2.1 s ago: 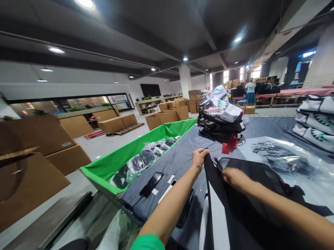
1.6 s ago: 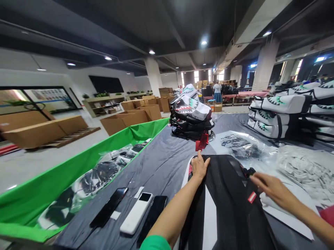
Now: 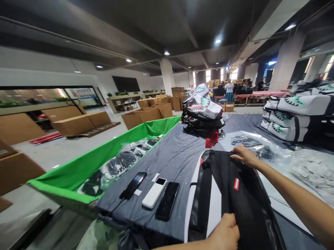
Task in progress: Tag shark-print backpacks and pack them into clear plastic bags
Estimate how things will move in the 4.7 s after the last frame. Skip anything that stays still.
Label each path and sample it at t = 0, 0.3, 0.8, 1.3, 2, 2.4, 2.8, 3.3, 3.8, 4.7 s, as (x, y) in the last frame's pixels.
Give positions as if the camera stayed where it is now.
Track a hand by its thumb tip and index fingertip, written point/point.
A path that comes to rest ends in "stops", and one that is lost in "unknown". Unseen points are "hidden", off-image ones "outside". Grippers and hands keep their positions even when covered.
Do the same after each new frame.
black and white shark-print backpack: (230, 201) (229, 192) (226, 198) (227, 207) (227, 195) (227, 194) (225, 194) (228, 198) (227, 194) (225, 201)
left hand: (255, 228)/(249, 237) (215, 166)/(211, 161) (211, 171)/(212, 165) (223, 166)/(217, 162) (224, 169)/(222, 160) (220, 162)/(220, 157) (231, 244)/(225, 233) (227, 219)/(231, 208) (222, 206)/(229, 194) (229, 189)/(228, 173)
right hand: (230, 155)/(234, 155) (228, 159)/(231, 153) (229, 173)/(230, 166) (225, 168)/(225, 164) (236, 162)/(232, 157) (218, 193)/(213, 181) (215, 189)/(210, 182) (220, 206)/(214, 204) (220, 228)/(216, 228) (233, 175)/(230, 170)

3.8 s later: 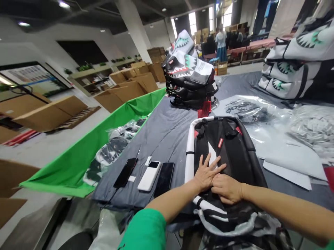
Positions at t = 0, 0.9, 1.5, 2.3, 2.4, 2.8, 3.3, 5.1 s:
black and white shark-print backpack: (223, 167) (221, 173) (221, 167) (224, 181) (224, 181) (225, 185) stops
clear plastic bag: (250, 115) (250, 115) (250, 119) (242, 134) (241, 134) (241, 132) (230, 134) hidden
left hand: (219, 178)/(226, 167) (226, 162)/(224, 146) (223, 162)/(223, 146) (215, 153)/(215, 156) (209, 153)/(211, 158) (201, 165)/(196, 153) (183, 154)/(189, 150) unknown
right hand: (218, 199)/(215, 198) (230, 147)/(226, 142) (248, 138)/(249, 138) (208, 153)/(211, 147) (208, 157)/(211, 151) (213, 140)/(211, 141) (241, 144)/(237, 143) unknown

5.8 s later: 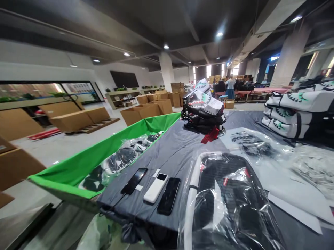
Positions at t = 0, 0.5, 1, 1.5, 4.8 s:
black and white shark-print backpack: (227, 196) (225, 183) (223, 171) stops
clear plastic bag: (229, 182) (228, 183) (226, 183) (226, 183) (234, 194)
red tag packet with white label: hidden hidden (252, 247) outside hidden

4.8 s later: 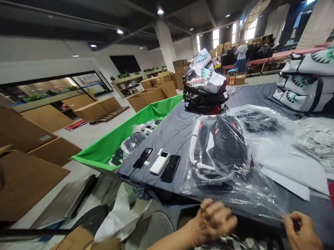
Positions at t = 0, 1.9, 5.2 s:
clear plastic bag: (227, 167) (220, 167) (187, 173)
left hand: (226, 216)/(232, 217) (164, 183)/(164, 175) unknown
right hand: (284, 212)/(289, 215) (276, 212)/(285, 199) unknown

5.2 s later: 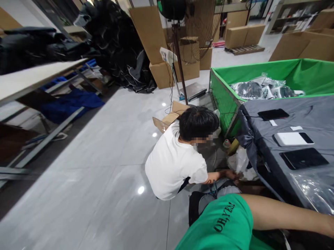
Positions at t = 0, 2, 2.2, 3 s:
clear plastic bag: (316, 191) outside outside outside

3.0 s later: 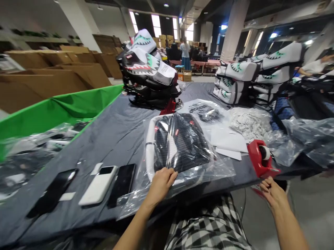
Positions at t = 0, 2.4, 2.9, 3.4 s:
right hand: (265, 174)/(270, 184) (278, 166)/(272, 171) (274, 176)/(276, 187) (187, 177)/(195, 177)

